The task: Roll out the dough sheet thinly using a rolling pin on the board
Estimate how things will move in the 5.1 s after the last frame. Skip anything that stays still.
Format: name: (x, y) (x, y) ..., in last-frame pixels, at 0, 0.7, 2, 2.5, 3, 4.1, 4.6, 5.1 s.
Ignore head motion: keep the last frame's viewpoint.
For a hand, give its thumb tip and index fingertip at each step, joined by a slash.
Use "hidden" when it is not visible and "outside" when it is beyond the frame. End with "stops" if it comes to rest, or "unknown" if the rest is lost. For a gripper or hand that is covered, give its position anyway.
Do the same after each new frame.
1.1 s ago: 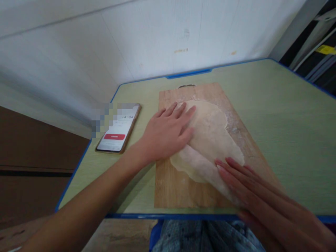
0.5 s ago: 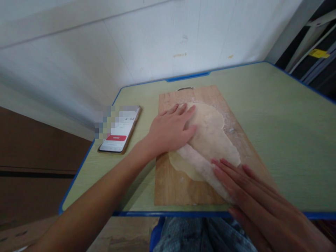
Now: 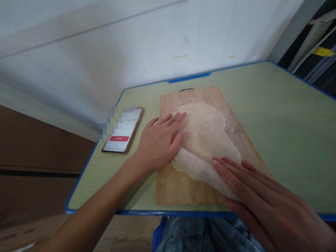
floured rolling pin: (198, 168) (201, 163) (198, 164) (195, 163) (187, 172) (170, 141) (189, 144) (176, 148)
thin dough sheet: (204, 141) (203, 140) (201, 139) (199, 140) (197, 140) (202, 148) (202, 144) (200, 143)
left hand: (182, 133)/(184, 116) (189, 127)/(189, 113) (178, 129)/(180, 119) (176, 123)/(178, 113) (163, 170)/(164, 143) (165, 159)/(162, 135) (212, 209)/(220, 184) (236, 215)/(248, 191)
right hand: (233, 198)/(213, 171) (230, 194)/(215, 166) (223, 184)/(212, 160) (224, 185)/(210, 162) (224, 183)/(208, 167) (152, 112)/(151, 106) (181, 113)/(175, 106) (136, 120)/(134, 105)

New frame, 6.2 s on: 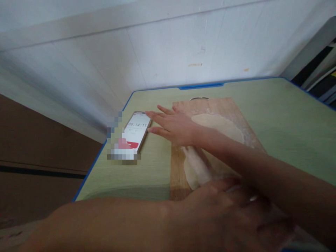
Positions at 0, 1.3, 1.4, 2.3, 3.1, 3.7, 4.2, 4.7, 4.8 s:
floured rolling pin: (200, 165) (199, 166) (193, 170) (198, 157) (198, 166) (192, 162) (182, 158) (215, 167) (212, 170)
thin dough sheet: (218, 163) (217, 164) (218, 135) (215, 157) (216, 162) (214, 159) (221, 137) (216, 151) (214, 150)
left hand: (283, 246)/(285, 225) outside/(261, 208) outside/(256, 212) (269, 250)/(256, 192) outside/(273, 208) (263, 248)/(265, 204) (234, 231)/(248, 197) (187, 187)/(205, 163) (180, 178)/(193, 160)
right hand: (147, 132)/(143, 114) (151, 130)/(149, 116) (145, 137)/(142, 120) (189, 122)/(171, 113) (187, 122)/(173, 108) (180, 123)/(171, 109) (165, 123)/(158, 112) (235, 150)/(215, 138) (247, 174)/(227, 158)

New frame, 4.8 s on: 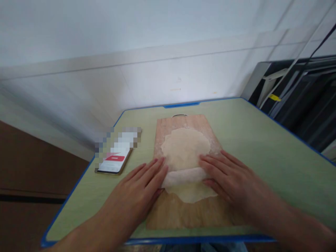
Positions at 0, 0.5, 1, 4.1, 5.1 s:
floured rolling pin: (185, 176) (184, 153) (186, 142) (192, 127) (202, 125)
thin dough sheet: (186, 158) (188, 165) (189, 164) (190, 152) (195, 153)
wooden cutting board: (189, 166) (189, 166) (189, 166) (193, 154) (196, 155)
left hand: (159, 185)/(171, 168) (176, 141)/(174, 135) (177, 127)/(175, 125) (193, 118)/(194, 116) (209, 106)/(203, 112)
right hand: (208, 175)/(198, 165) (193, 145)/(192, 132) (191, 132)/(191, 129) unknown

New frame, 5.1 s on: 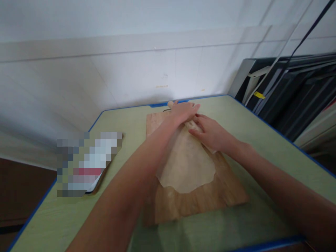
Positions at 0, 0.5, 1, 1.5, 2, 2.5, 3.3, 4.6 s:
floured rolling pin: (192, 125) (181, 134) (179, 130) (187, 135) (182, 135) (178, 133) (183, 137) (188, 140)
thin dough sheet: (186, 156) (183, 154) (183, 153) (186, 155) (186, 154) (183, 154) (189, 157) (197, 157)
wooden cutting board: (186, 160) (185, 158) (185, 158) (185, 158) (185, 158) (185, 158) (185, 158) (198, 162)
left hand: (198, 105)/(192, 112) (174, 144)/(170, 133) unknown
right hand: (189, 129)/(185, 121) (195, 138)/(188, 127) (179, 118)/(178, 114) (191, 125)/(184, 120) (183, 122)/(177, 118) (169, 120)/(167, 111) (172, 122)/(166, 113) (180, 118)/(178, 113)

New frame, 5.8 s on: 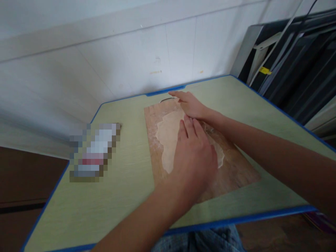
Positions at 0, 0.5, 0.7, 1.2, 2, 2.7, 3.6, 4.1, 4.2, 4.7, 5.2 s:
floured rolling pin: (193, 122) (185, 127) (185, 127) (195, 124) (184, 136) (191, 139) (184, 140) stops
thin dough sheet: (173, 137) (197, 141) (199, 140) (172, 135) (194, 140) (199, 142) (194, 143) stops
left hand: (209, 147)/(195, 120) (197, 147)/(184, 115) (197, 144)/(184, 117) (210, 149)/(199, 118) (188, 108)/(190, 98) (194, 108)/(203, 102) (189, 107)/(197, 99) (188, 109)/(196, 99) (192, 108)/(200, 100) (191, 102)/(197, 99) (189, 101)/(196, 101)
right hand: (181, 102)/(169, 93) (174, 103)/(167, 102) (173, 103)/(166, 102) (182, 100)/(173, 94) (144, 197)/(149, 163) (168, 186)/(157, 169) (159, 183)/(150, 173) (163, 191)/(150, 179) (171, 194)/(156, 188) (171, 194)/(156, 186) (171, 193)/(159, 192)

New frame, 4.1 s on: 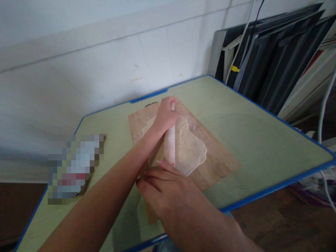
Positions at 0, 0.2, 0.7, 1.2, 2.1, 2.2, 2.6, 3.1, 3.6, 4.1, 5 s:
floured rolling pin: (170, 142) (172, 143) (173, 143) (171, 143) (168, 148) (168, 149) (176, 147) (169, 146) (187, 142) (182, 142) (177, 145)
thin dough sheet: (179, 144) (182, 144) (182, 144) (181, 145) (180, 143) (180, 144) (184, 142) (178, 144) (176, 150) (173, 148) (170, 150)
left hand: (171, 112)/(178, 102) (174, 110)/(182, 102) (173, 105)/(179, 102) (171, 105)/(178, 103) (154, 119)/(158, 106) (154, 120)/(160, 107) (167, 115)/(174, 110) (163, 114)/(170, 116) (188, 109)/(190, 106) (181, 106)/(184, 104) (174, 110)/(179, 104)
right hand: (149, 198)/(136, 188) (158, 200)/(142, 197) (158, 200)/(142, 194) (157, 199)/(145, 200) (165, 204)/(160, 204) (168, 201)/(160, 203) (186, 189)/(170, 188) (179, 190)/(165, 195) (190, 174)/(175, 170) (187, 176)/(172, 170) (172, 186)/(162, 182)

